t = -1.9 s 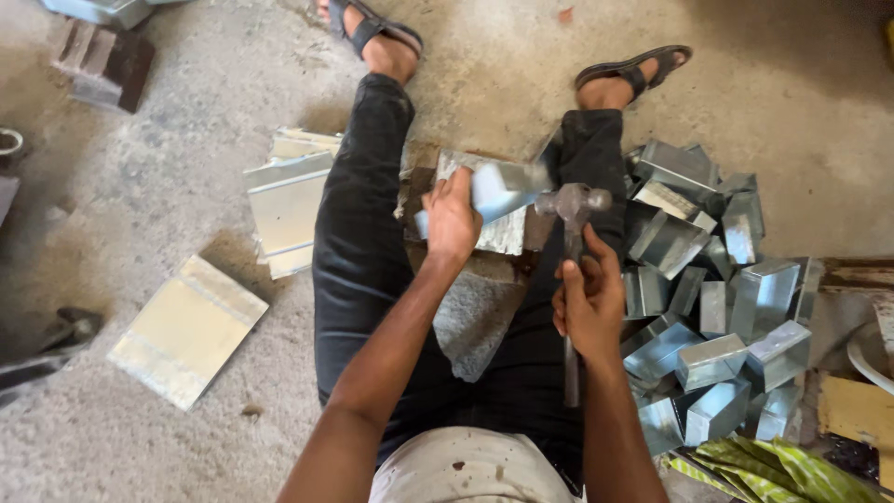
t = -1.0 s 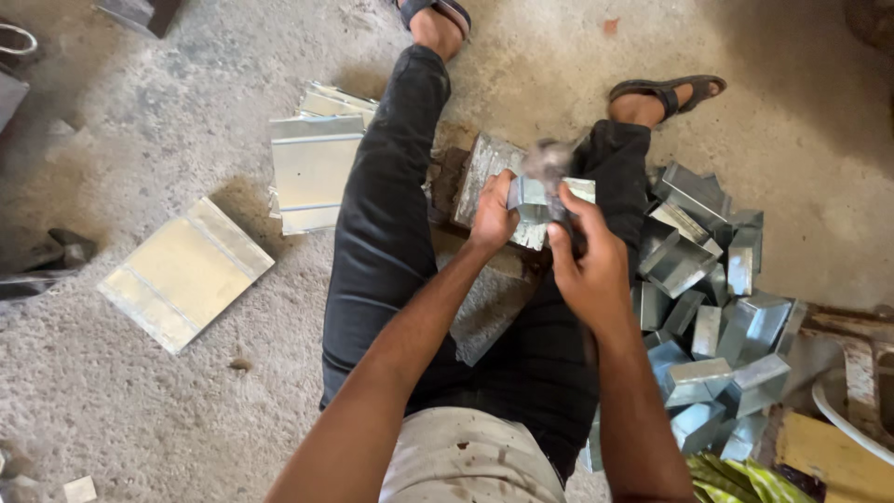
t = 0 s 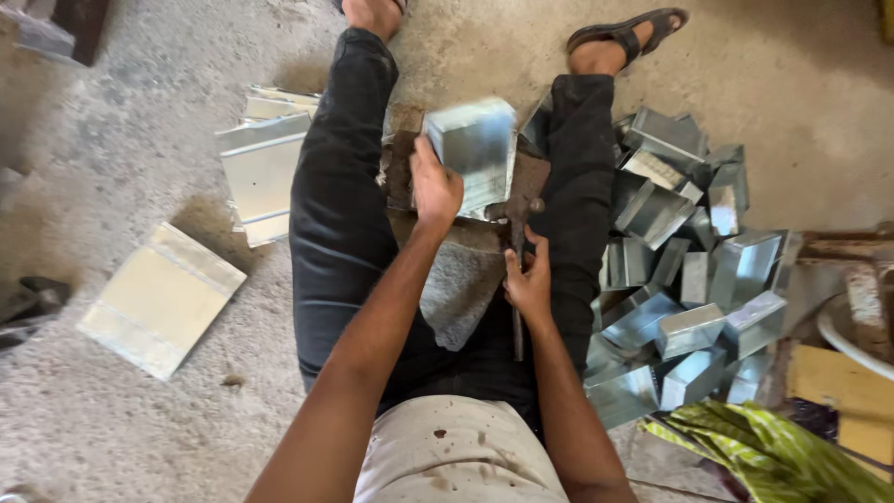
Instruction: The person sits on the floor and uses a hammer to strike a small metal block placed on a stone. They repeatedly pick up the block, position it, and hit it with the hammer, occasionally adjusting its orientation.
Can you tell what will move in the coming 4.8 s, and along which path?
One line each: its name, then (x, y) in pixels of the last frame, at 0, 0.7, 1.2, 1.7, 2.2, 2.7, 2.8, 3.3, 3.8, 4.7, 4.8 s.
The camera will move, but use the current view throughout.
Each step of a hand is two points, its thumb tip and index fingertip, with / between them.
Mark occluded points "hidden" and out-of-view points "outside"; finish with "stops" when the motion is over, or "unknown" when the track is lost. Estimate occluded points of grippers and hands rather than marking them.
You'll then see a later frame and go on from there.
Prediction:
ball-peen hammer: (517, 251) (526, 243) (569, 228) (528, 230) (523, 241) (492, 180) (491, 176) (560, 203) (613, 194) (592, 213) (611, 207)
small sheet-metal box: (472, 151) (450, 185) (462, 179) (464, 173) (493, 148) (486, 154) (485, 152) (479, 186) (458, 188) (504, 172) (507, 166)
left hand: (447, 172)/(425, 132) (465, 155)/(482, 144) (492, 167)/(495, 155) (491, 151)/(493, 150) (455, 165)/(451, 132) (457, 166)/(453, 135) (458, 168)/(454, 140) (481, 173)/(491, 150) (490, 170)/(488, 170) (467, 176)/(459, 140) (466, 183)/(468, 152)
right hand: (507, 248)/(522, 226) (519, 240)/(533, 223) (552, 232)/(576, 209) (518, 226)/(532, 198) (516, 269)/(535, 218) (480, 194)/(487, 139) (480, 197)/(489, 142) (546, 214)/(566, 175) (591, 216)/(632, 174) (574, 239)/(617, 187) (580, 239)/(634, 183)

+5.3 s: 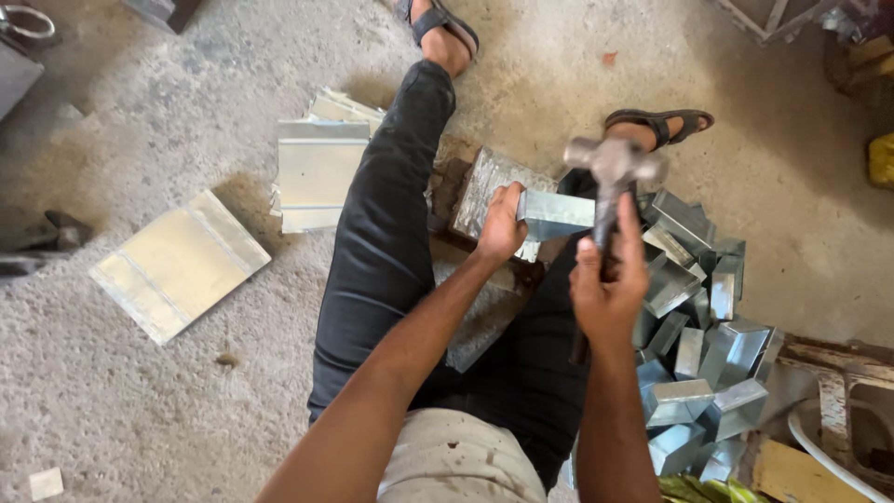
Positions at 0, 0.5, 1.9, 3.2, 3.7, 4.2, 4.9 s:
ball-peen hammer: (603, 224) (612, 245) (606, 266) (546, 296) (549, 260) (548, 261) (520, 259)
small sheet-metal box: (557, 215) (509, 211) (509, 190) (512, 192) (530, 199) stops
left hand: (517, 220)/(522, 191) (495, 200)/(488, 172) (496, 200)/(522, 176) (478, 192)/(481, 159) (491, 202)/(500, 175) (493, 212)/(496, 176) (494, 210)/(495, 176)
right hand: (581, 241)/(618, 195) (597, 261)/(625, 228) (586, 280)/(615, 255) (535, 301)/(554, 277) (538, 272)/(558, 248) (537, 273)/(554, 253) (513, 268)/(525, 245)

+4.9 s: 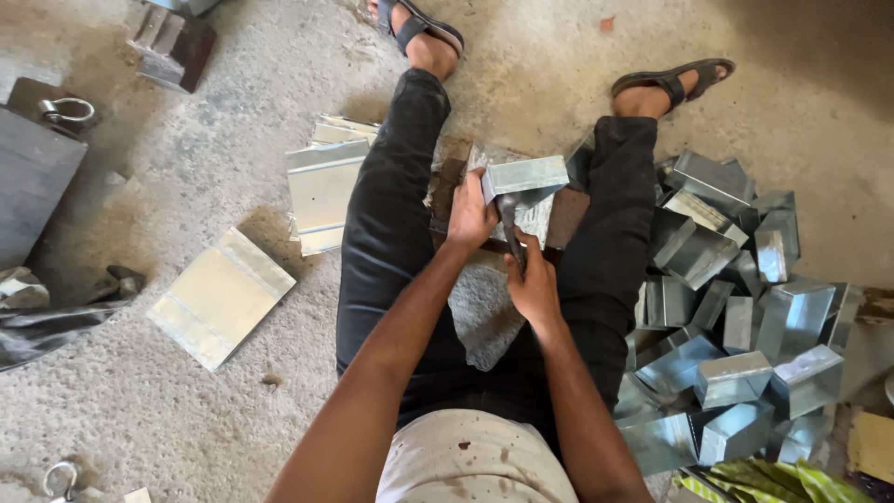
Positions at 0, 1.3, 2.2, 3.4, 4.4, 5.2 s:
ball-peen hammer: (514, 245) (540, 262) (540, 296) (532, 292) (542, 279) (532, 271)
small sheet-metal box: (525, 182) (476, 175) (472, 187) (470, 173) (489, 212) (482, 196)
left hand: (486, 198)/(480, 165) (463, 218)/(469, 210) (499, 149)/(488, 172) (507, 195)/(503, 181) (428, 183)/(443, 187) (459, 195)/(444, 169)
right hand: (508, 254)/(518, 229) (534, 264)/(556, 247) (527, 303)/(548, 272) (536, 324)/(549, 288) (523, 287)/(549, 265) (519, 277)/(519, 285)

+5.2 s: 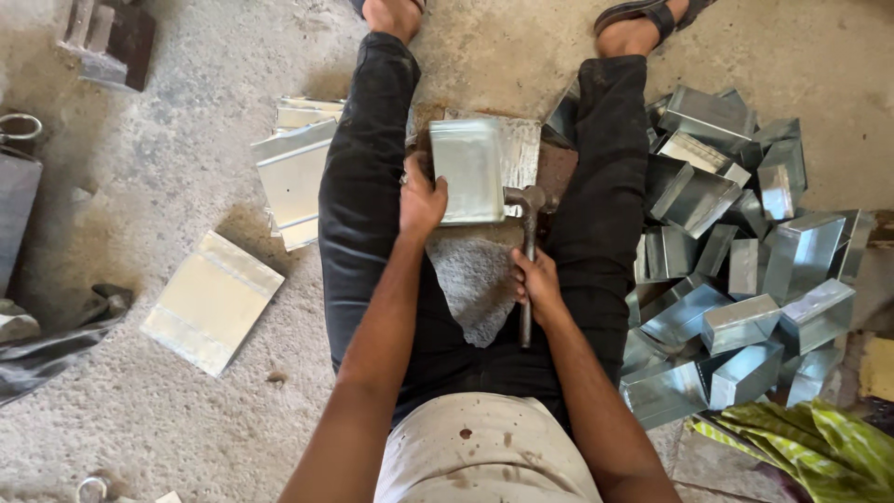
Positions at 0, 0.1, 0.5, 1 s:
ball-peen hammer: (529, 243) (540, 241) (553, 234) (557, 233)
left hand: (444, 172)/(424, 146) (443, 175)/(422, 149) (502, 160)/(523, 118) (435, 162)/(439, 127)
right hand: (516, 251)/(518, 258) (527, 247)/(529, 253) (540, 243)/(541, 236) (541, 244)/(551, 227)

